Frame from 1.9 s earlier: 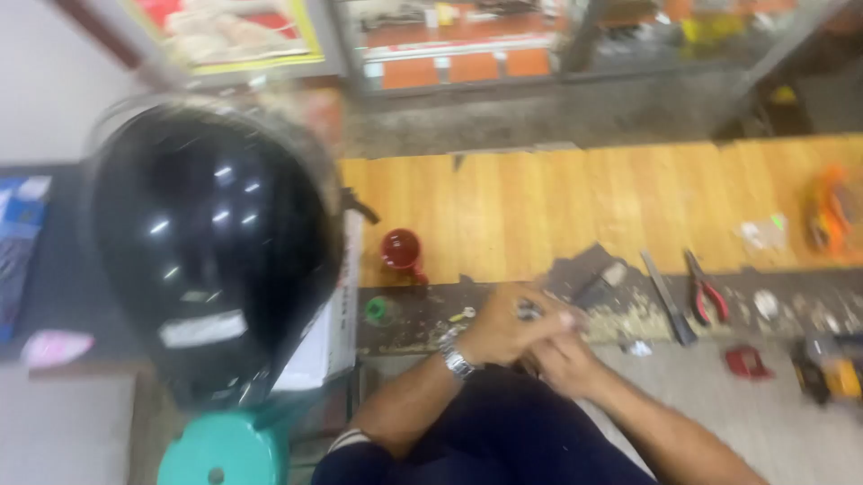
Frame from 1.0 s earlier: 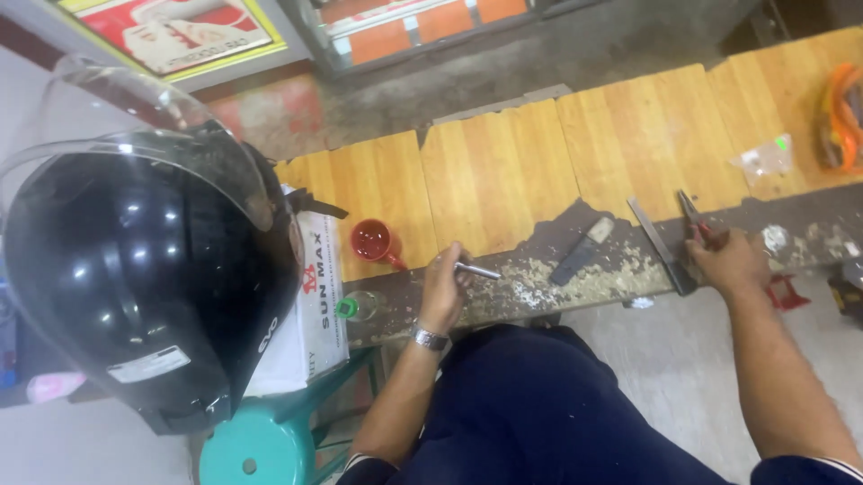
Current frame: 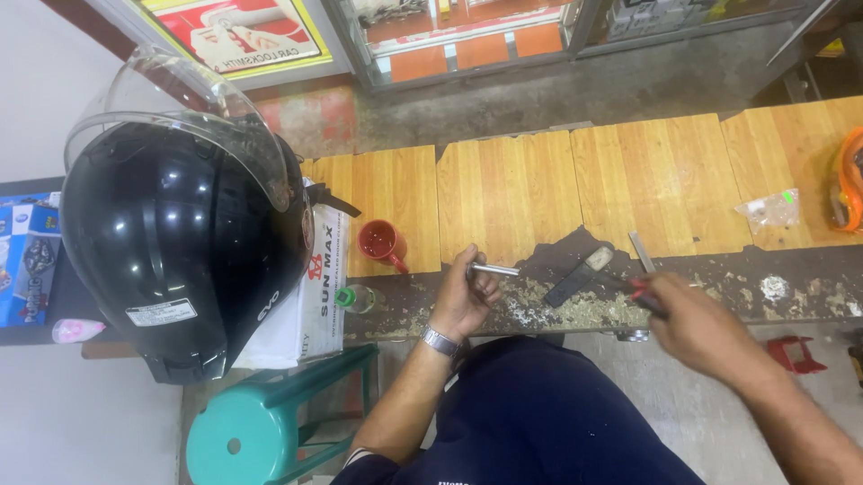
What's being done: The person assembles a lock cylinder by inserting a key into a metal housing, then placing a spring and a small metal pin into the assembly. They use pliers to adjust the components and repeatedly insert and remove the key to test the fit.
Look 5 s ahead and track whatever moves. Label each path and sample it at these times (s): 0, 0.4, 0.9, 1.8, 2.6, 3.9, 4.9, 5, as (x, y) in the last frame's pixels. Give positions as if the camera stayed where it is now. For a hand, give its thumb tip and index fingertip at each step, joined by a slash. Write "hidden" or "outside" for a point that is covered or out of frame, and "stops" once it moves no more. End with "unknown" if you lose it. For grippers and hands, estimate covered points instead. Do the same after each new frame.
red-handled needle-nose pliers: (634, 287) (581, 291) (572, 295) (651, 345) (858, 301) (716, 264) stops
silver metal rod: (495, 269) (502, 275) (502, 277) (531, 339) (521, 300) (543, 267) (502, 319) (498, 316)
silver lock cylinder housing: (473, 272) (480, 278) (478, 280) hidden hidden (531, 290) (480, 292) (488, 306)
left hand: (475, 248)/(480, 266) (481, 255)/(487, 274) (481, 260)/(489, 279) (516, 362)/(532, 360) (525, 320)/(556, 294) (544, 304)/(561, 292) (491, 311)/(508, 281) (486, 336)/(525, 303)
right hand: (652, 317)/(634, 300) (616, 316)/(610, 290) (602, 312)/(606, 298) (665, 354)/(691, 327) (852, 334)/outside (571, 227)/(552, 215) (510, 305)/(495, 334) (520, 309)/(504, 335)

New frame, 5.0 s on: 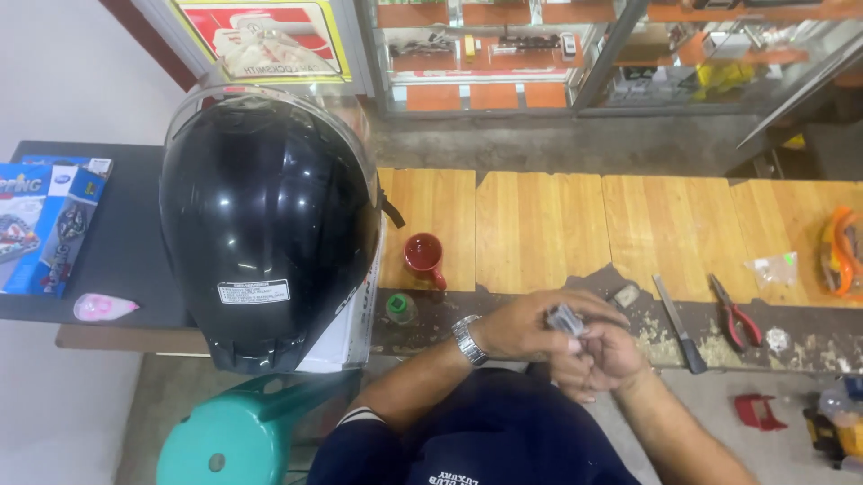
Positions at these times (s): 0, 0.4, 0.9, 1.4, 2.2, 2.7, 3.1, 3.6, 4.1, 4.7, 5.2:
silver metal rod: (573, 331) (578, 326) (584, 319) (590, 312) (556, 265) (554, 277) (572, 299) (580, 312) (588, 324) (581, 331) (565, 335)
silver lock cylinder housing: (564, 321) (577, 345) (556, 295) (559, 287) (563, 275) (554, 286) (559, 302) (562, 325) (535, 327) (524, 316) (526, 324)
left hand: (580, 346)/(617, 318) (613, 385)/(610, 391) (599, 293)/(600, 320) (586, 267)/(589, 288) (602, 276)/(595, 298) (584, 290)/(574, 308) (577, 304)/(566, 307) (579, 328)/(560, 334) (538, 335)/(538, 335) (546, 311)/(535, 322) (543, 329)/(527, 328)
right hand: (583, 329)/(566, 353) (653, 379)/(654, 380) (578, 323)/(553, 337) (636, 345)/(600, 282) (618, 306)/(598, 272) (603, 294)/(596, 279) (576, 300)/(578, 293) (568, 319)/(587, 336) (621, 335)/(629, 351) (609, 346)/(624, 347) (584, 349)/(602, 345)

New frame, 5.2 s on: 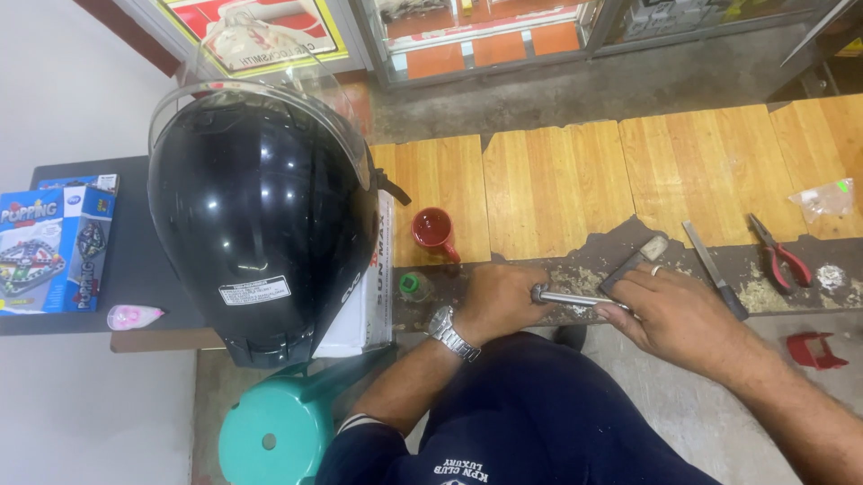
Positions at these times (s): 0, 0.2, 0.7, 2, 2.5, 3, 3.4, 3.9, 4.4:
silver metal rod: (580, 300) (573, 297) (573, 294) hidden hidden (520, 270) (517, 270) (523, 274) (519, 257)
silver lock cylinder housing: (538, 294) (538, 294) hidden (555, 296) (562, 305) (512, 268) (533, 279) stops
left hand: (556, 298)/(539, 298) (563, 298)/(537, 300) (556, 284)/(538, 291) (589, 300)/(569, 297) (592, 302)/(572, 305) (551, 257)/(546, 286) (567, 278)/(568, 309) (554, 260)/(549, 298) (569, 275)/(577, 303)
right hand: (601, 313)/(621, 306) (599, 307)/(627, 311) (606, 292)/(610, 325) (552, 311)/(555, 261) (555, 319)/(546, 268) (546, 295)/(543, 318) (551, 301)/(533, 292) (549, 304)/(528, 302) (542, 296)/(521, 273)

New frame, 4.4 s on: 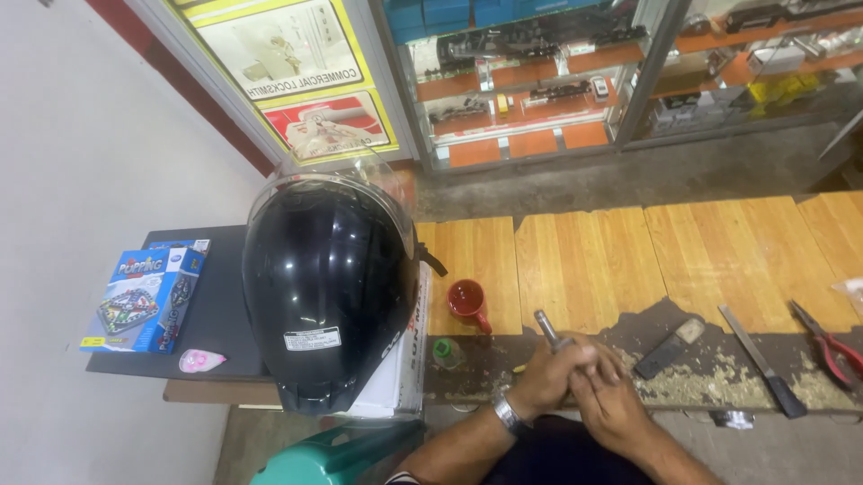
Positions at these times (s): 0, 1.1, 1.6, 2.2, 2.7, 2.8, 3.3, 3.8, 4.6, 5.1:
silver metal rod: (549, 330) (647, 314) (633, 325) (579, 387) (568, 358) (563, 359) (623, 382) (624, 387) (611, 390) (608, 356)
silver lock cylinder housing: (562, 346) (652, 335) (643, 350) (600, 355) (560, 359) (554, 358) (521, 330) (534, 335) stops
left hand: (598, 350)/(606, 378) outside (611, 344)/(595, 291) (580, 409)/(572, 400) (586, 376)/(581, 349) (585, 375)/(577, 354) (515, 316)/(536, 327) (522, 319)/(555, 323) (522, 326)/(550, 329) (525, 327)/(553, 326)
right hand: (572, 370)/(552, 347) (656, 354)/(642, 381) (645, 371)/(629, 390) (592, 396)/(581, 367) (580, 374)/(580, 371) (578, 379)/(580, 386) (642, 403)/(626, 405) (636, 409)/(638, 433) (621, 410)/(617, 422) (611, 368)/(612, 369)

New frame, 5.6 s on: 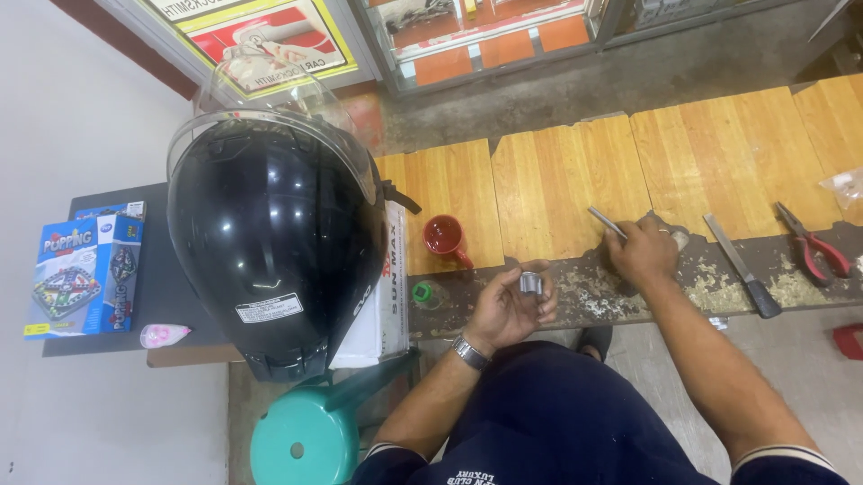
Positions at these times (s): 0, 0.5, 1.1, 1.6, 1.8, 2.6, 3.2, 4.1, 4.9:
silver lock cylinder housing: (531, 283) (536, 269) (551, 270) (572, 186) (581, 177) (594, 221) (601, 260) (575, 194) (591, 228)
left hand: (519, 272)/(549, 261) (525, 263)/(541, 263) (522, 277)/(532, 281) (469, 306)/(469, 309) stops
right hand: (607, 231)/(616, 228) (585, 251)/(594, 226) (554, 276)/(551, 266) (573, 191)/(576, 186) (581, 191)/(589, 192) (596, 222)/(598, 217) (603, 261)/(596, 270) (574, 193)/(581, 190) (592, 227)/(594, 226)

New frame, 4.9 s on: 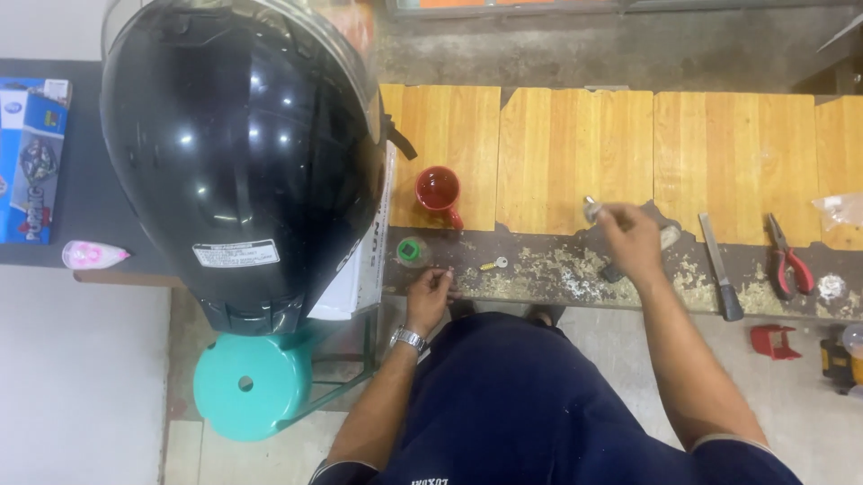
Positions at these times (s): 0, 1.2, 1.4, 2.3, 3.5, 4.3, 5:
silver lock cylinder housing: (593, 210) (578, 284) (579, 284) (578, 283) (579, 286) (577, 287) (588, 159)
right hand: (595, 210)/(596, 208) (586, 281)/(579, 291) (586, 281)/(579, 290) (585, 280)/(579, 291) (585, 284)/(580, 289) (584, 284)/(579, 287) (593, 160)/(596, 161)

